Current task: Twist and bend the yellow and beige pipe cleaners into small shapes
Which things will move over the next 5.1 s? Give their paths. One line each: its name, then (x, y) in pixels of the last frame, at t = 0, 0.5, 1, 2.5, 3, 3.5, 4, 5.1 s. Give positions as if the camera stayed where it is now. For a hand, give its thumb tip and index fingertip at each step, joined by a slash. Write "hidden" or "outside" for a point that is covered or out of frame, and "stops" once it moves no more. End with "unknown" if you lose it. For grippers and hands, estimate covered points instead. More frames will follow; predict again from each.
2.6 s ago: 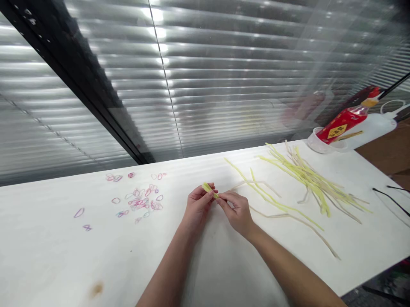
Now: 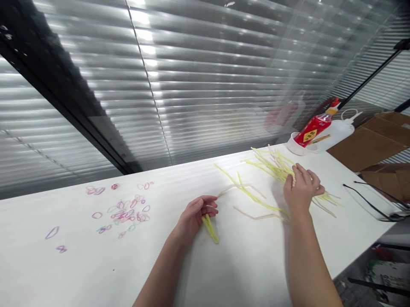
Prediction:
yellow pipe cleaner: (291, 178) (245, 175) (234, 183) (243, 193) (224, 216) (221, 214) (217, 217) (202, 201)
left hand: (204, 200)/(215, 199) (204, 198)/(213, 194) (210, 201)/(216, 207) (198, 194)/(213, 206) (208, 200)/(211, 201) (209, 200)/(211, 201) (213, 204)/(215, 198) (218, 210)/(213, 198)
right hand: (291, 175)/(292, 167) (249, 186)/(245, 177) (239, 190)/(234, 183) (239, 189)/(236, 185) (215, 212)/(211, 210) (216, 209)/(211, 207) (216, 217)/(215, 216) (215, 210)/(216, 213)

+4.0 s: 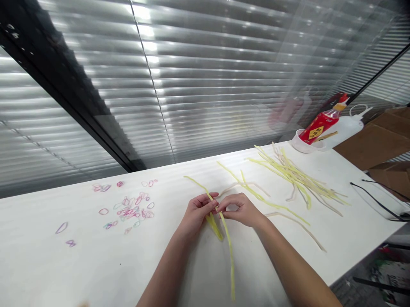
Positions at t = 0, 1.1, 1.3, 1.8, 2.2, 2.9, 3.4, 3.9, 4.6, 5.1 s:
yellow pipe cleaner: (221, 214) (206, 199) (198, 194) (194, 197) (199, 194) (209, 199) (213, 200) (218, 194) stops
left hand: (217, 201)/(219, 195) (221, 208)/(217, 195) (217, 201)/(216, 203) (215, 200)/(215, 196) (215, 199)/(216, 197) (203, 191)/(204, 193) (208, 194)/(207, 198) (205, 192)/(205, 190) (208, 195)/(208, 195) (205, 193)/(204, 194)
right hand: (220, 214)/(219, 213) (218, 207)/(219, 211) (217, 204)/(219, 210) (218, 204)/(217, 208) (220, 204)/(221, 208) (229, 198)/(234, 202) (217, 203)/(215, 199) (222, 195)/(222, 194) (220, 196)/(220, 197) (227, 192)/(226, 191)

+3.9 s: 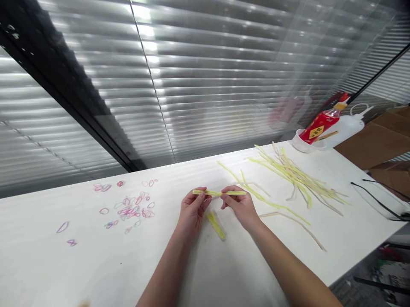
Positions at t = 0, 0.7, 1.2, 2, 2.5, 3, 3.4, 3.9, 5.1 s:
left hand: (205, 192)/(205, 189) (208, 195)/(208, 194) (204, 193)/(204, 194) (197, 190)/(197, 189) (201, 191)/(201, 190) (200, 190)/(199, 190) (198, 191)/(198, 190) (202, 191)/(201, 193) (203, 192)/(203, 191)
right hand: (222, 194)/(222, 193) (220, 195)/(220, 197) (227, 192)/(226, 191) (230, 191)/(226, 188) (233, 188)/(229, 190) (229, 190)/(226, 188) (228, 194)/(217, 189) (228, 192)/(219, 188) (229, 189)/(225, 186)

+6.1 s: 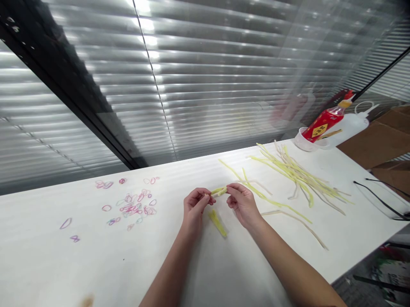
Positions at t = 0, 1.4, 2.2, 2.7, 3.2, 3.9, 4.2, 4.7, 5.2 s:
yellow pipe cleaner: (219, 191) (218, 192) (217, 192) (217, 191) (217, 190) (217, 203) (222, 220) (221, 217) (214, 213)
left hand: (209, 196)/(210, 195) (210, 194)/(211, 193) (210, 193)/(212, 194) (209, 193)/(211, 194) (208, 192)/(209, 190) (213, 197)/(211, 188) (204, 204)/(203, 196) (216, 237)/(210, 228) (208, 224)/(209, 221)
right hand: (227, 188)/(229, 187) (225, 191)/(227, 191) (227, 188)/(224, 189) (227, 189)/(223, 191) (226, 191)/(222, 188) (226, 209)/(219, 205) (230, 222)/(229, 218) (226, 211)/(225, 210) (222, 212)/(217, 204)

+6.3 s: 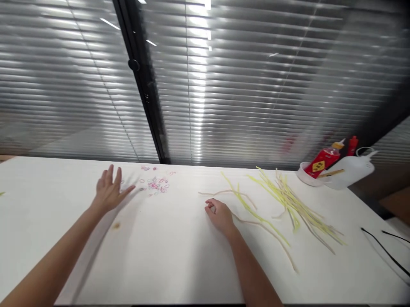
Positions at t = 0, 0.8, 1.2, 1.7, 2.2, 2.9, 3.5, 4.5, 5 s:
bunch of yellow and beige pipe cleaners: (291, 202) (291, 202) (289, 196) (284, 187) (243, 188) (240, 188) (241, 187) (237, 182) (237, 182)
left hand: (135, 183)/(122, 167) (223, 216)/(228, 205) (223, 217)/(228, 206) unknown
right hand: (209, 207)/(206, 203) (273, 184)/(293, 178) (279, 196)/(282, 192) (280, 187)/(278, 185) (242, 190)/(241, 176) (231, 192)/(228, 190) (220, 187)/(220, 187) (264, 177)/(260, 173) (251, 188)/(248, 186)

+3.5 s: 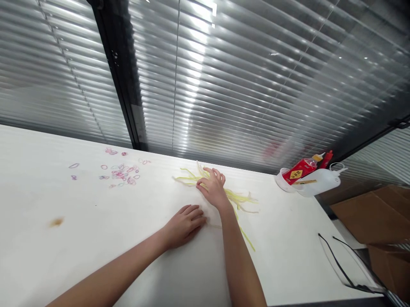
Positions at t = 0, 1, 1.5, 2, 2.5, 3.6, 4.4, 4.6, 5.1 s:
beige pipe cleaner: (205, 190) (205, 190) (204, 185) (197, 177) (193, 178) (185, 187) (168, 184) (168, 184) (160, 180)
left hand: (199, 226)/(209, 221) (178, 196)/(181, 195) (178, 194)/(181, 193) (186, 199)/(186, 194) (188, 200)/(189, 200) (191, 206)/(194, 210) (181, 191)/(180, 193) stops
right hand: (198, 186)/(198, 186) (245, 183)/(242, 178) (231, 193)/(227, 190) (203, 189)/(202, 191) (196, 195)/(192, 194) (191, 201)/(188, 196) (189, 201)/(189, 200) stops

